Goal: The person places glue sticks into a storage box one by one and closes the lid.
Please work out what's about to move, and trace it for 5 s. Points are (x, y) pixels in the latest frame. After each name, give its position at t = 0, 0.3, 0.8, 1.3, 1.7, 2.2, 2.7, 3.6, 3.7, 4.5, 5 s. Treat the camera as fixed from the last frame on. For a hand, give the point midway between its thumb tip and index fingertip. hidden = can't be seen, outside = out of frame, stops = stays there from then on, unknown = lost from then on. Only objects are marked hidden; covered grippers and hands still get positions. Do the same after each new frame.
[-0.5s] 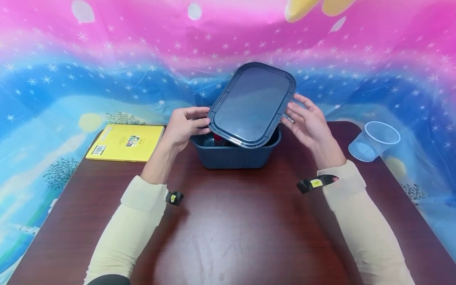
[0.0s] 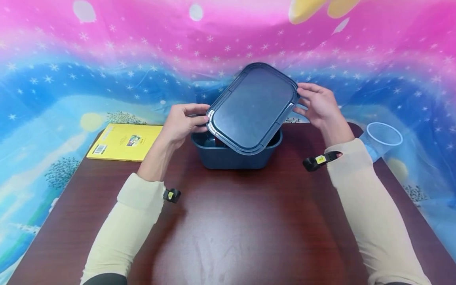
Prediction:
dark blue storage box lid: (252, 108) (250, 98) (246, 76) (241, 75) (238, 77) (241, 91) (238, 99) (238, 111) (238, 112) (238, 122) (238, 125)
left hand: (211, 112) (204, 100) (197, 98) (192, 95) (189, 92) (188, 97) (188, 104) (195, 118) (195, 120) (198, 130) (200, 132)
right hand: (297, 86) (299, 85) (303, 73) (297, 73) (292, 75) (292, 84) (292, 93) (284, 115) (283, 117) (280, 127) (280, 131)

